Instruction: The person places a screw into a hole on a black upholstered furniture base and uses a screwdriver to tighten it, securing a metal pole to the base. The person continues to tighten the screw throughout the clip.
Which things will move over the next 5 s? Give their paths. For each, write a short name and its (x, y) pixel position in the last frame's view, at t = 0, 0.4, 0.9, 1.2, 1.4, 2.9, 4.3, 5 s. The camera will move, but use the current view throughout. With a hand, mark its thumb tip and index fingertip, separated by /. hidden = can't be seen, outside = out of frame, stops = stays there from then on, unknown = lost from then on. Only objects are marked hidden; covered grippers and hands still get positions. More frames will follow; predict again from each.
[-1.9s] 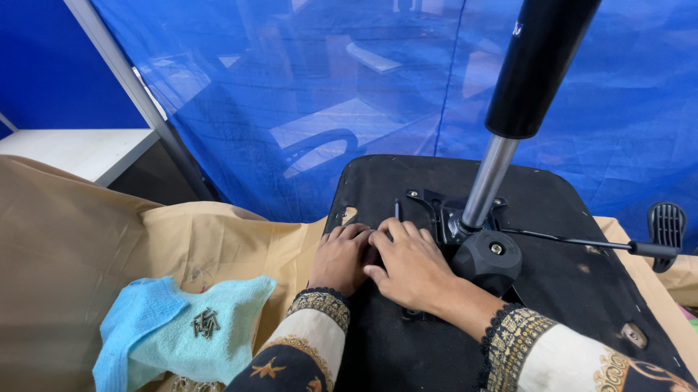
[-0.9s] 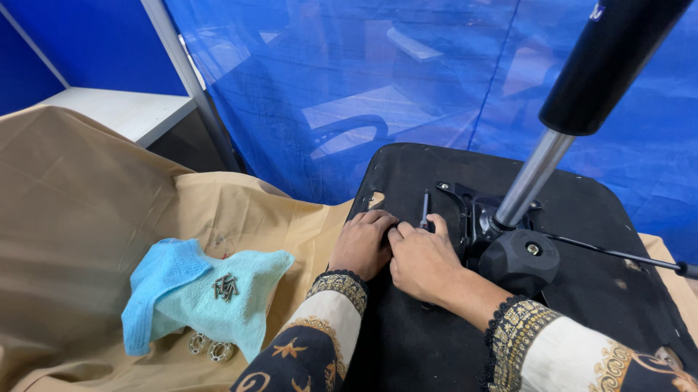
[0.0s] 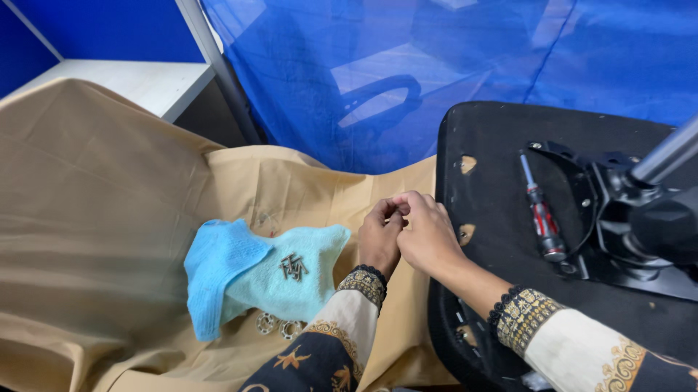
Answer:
red and black screwdriver: (539, 208) (539, 208) (539, 208) (539, 208) (539, 208) (539, 208) (452, 218) (549, 200)
small metal screw: hidden hidden hidden hidden (437, 169) hidden (498, 200) (597, 179)
left hand: (398, 211)/(403, 202) (400, 206)/(405, 200) (430, 178)/(430, 170) (423, 174)/(414, 151) (426, 174)/(417, 150) (466, 187)/(465, 179) (458, 195)/(455, 190) (582, 203)/(565, 208)
right hand: (409, 227)/(399, 202) (409, 217)/(403, 198) (441, 174)/(432, 165) (430, 170)/(431, 159) (437, 176)/(441, 164) (465, 170)/(459, 172) (504, 184)/(503, 190) (620, 172)/(614, 172)

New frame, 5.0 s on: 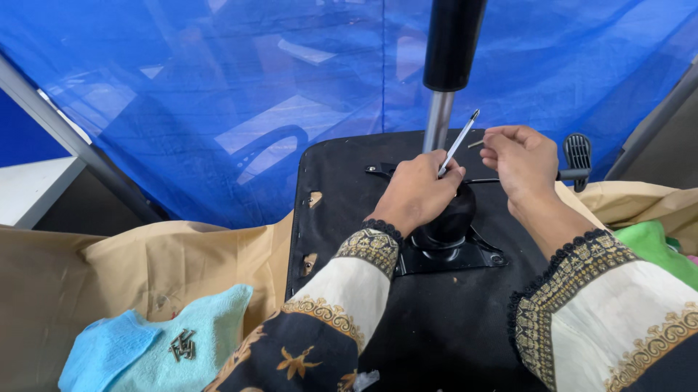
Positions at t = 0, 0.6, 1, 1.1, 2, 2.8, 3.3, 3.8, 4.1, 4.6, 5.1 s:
red and black screwdriver: (441, 171) (480, 141) (452, 136) (450, 136) (435, 139) (436, 138) (462, 174) (472, 141) (504, 121) (495, 127) (494, 125)
small metal screw: (477, 144) (486, 155) hidden hidden hidden hidden hidden hidden hidden hidden hidden
left hand: (464, 168)/(455, 175) (477, 156)/(469, 168) (472, 164)/(457, 149) (472, 164)/(454, 145) (455, 167)/(439, 148) (454, 173)/(424, 144) (462, 161)/(454, 162) (465, 109)/(429, 131) (459, 181)/(446, 185) (459, 186)/(451, 191) (458, 188)/(450, 194)
right hand: (491, 134)/(488, 135) (489, 156)/(488, 150) (484, 144)/(480, 140) (476, 152)/(476, 149) (447, 163)/(447, 156) (448, 168)/(447, 163) (457, 154)/(450, 127) (464, 156)/(455, 134) (486, 120)/(486, 123) (483, 124)/(490, 125) (481, 123)/(491, 122)

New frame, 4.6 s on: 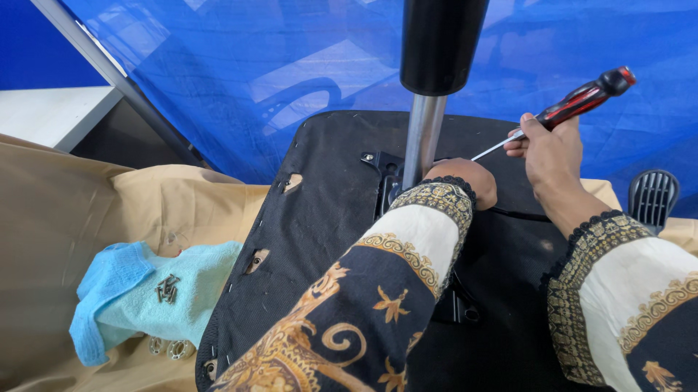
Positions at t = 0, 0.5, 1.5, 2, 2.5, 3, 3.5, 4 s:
red and black screwdriver: (548, 119) (543, 118) (508, 99) (526, 106) (520, 110) (507, 109) (493, 112) (490, 117)
left hand: (474, 193)/(467, 194) (471, 195)/(464, 198) (474, 189)/(462, 194) (471, 191)/(461, 193) (468, 187)/(457, 187) (469, 191)/(459, 190) (472, 197)/(460, 197) (460, 195)/(455, 192)
right hand: (527, 115)/(540, 115) (522, 114)/(539, 113) (510, 93)/(555, 34) (549, 64)/(572, 48) (539, 90)/(554, 73) (512, 88)/(538, 52) (489, 86)/(525, 79) (506, 104)/(508, 85)

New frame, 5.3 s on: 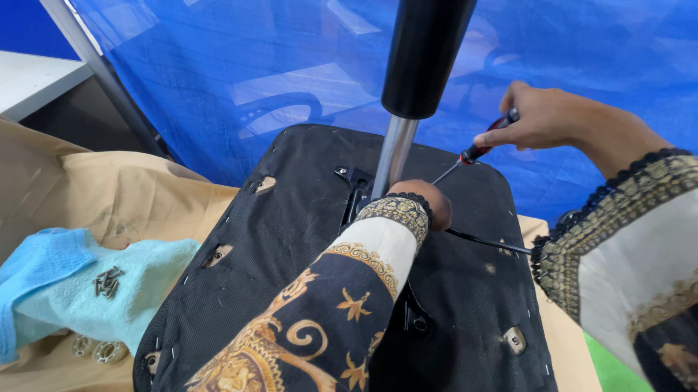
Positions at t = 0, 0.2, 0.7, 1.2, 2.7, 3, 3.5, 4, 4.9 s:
left hand: (436, 212)/(427, 213) (439, 216)/(429, 213) (437, 216)/(430, 215) (441, 213)/(432, 210) (442, 214)/(434, 213) (442, 215)/(433, 215) (443, 215)/(434, 215) (440, 211)/(430, 210) (448, 218)/(440, 219)
right hand: (481, 142)/(512, 113) (497, 142)/(501, 122) (459, 133)/(490, 102) (475, 127)/(511, 135) (473, 133)/(480, 117) (476, 129)/(491, 108) (479, 126)/(515, 124) (500, 133)/(510, 116) (493, 132)/(500, 121)

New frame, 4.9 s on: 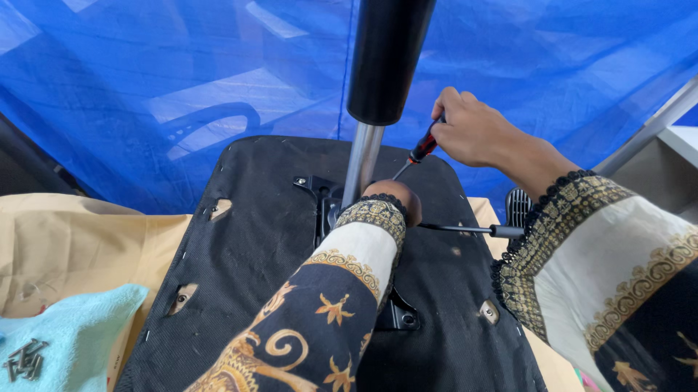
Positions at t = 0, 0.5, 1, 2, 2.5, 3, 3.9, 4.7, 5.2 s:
red and black screwdriver: (421, 149) (421, 137) (411, 137) (410, 144) (406, 146) (414, 150) (426, 127) (416, 146) (414, 150)
left hand: (407, 213)/(399, 215) (409, 212)/(405, 213) (400, 212)/(394, 215) (400, 215)/(395, 218) (398, 217)/(393, 219) (403, 214)/(390, 213) (453, 163)/(445, 153) (404, 125)/(391, 145) (399, 125)/(385, 148)
right hand: (440, 128)/(443, 117) (435, 116)/(437, 103) (412, 113)/(433, 111) (408, 128)/(437, 127) (410, 141)/(422, 121) (414, 137)/(439, 104) (424, 132)/(433, 121) (422, 137)/(436, 123) (412, 142)/(434, 106)

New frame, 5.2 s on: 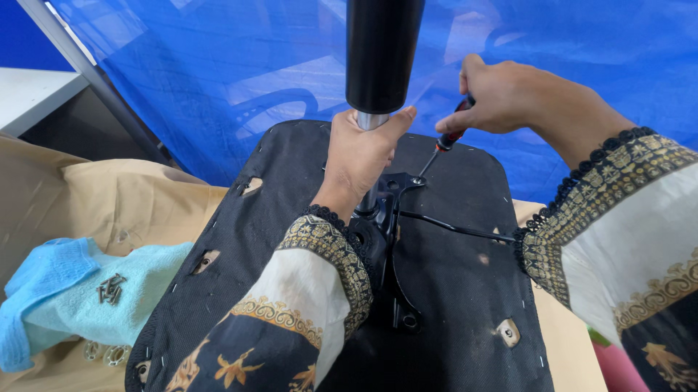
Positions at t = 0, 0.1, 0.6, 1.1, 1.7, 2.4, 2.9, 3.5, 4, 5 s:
right hand: (443, 129)/(476, 91) (455, 131)/(462, 91) (442, 118)/(480, 120) (471, 125)/(474, 101) (443, 117)/(480, 114) (441, 104)/(493, 122) (463, 109)/(465, 97) (463, 112)/(452, 80) (462, 102)/(461, 81) (467, 88)/(494, 108)

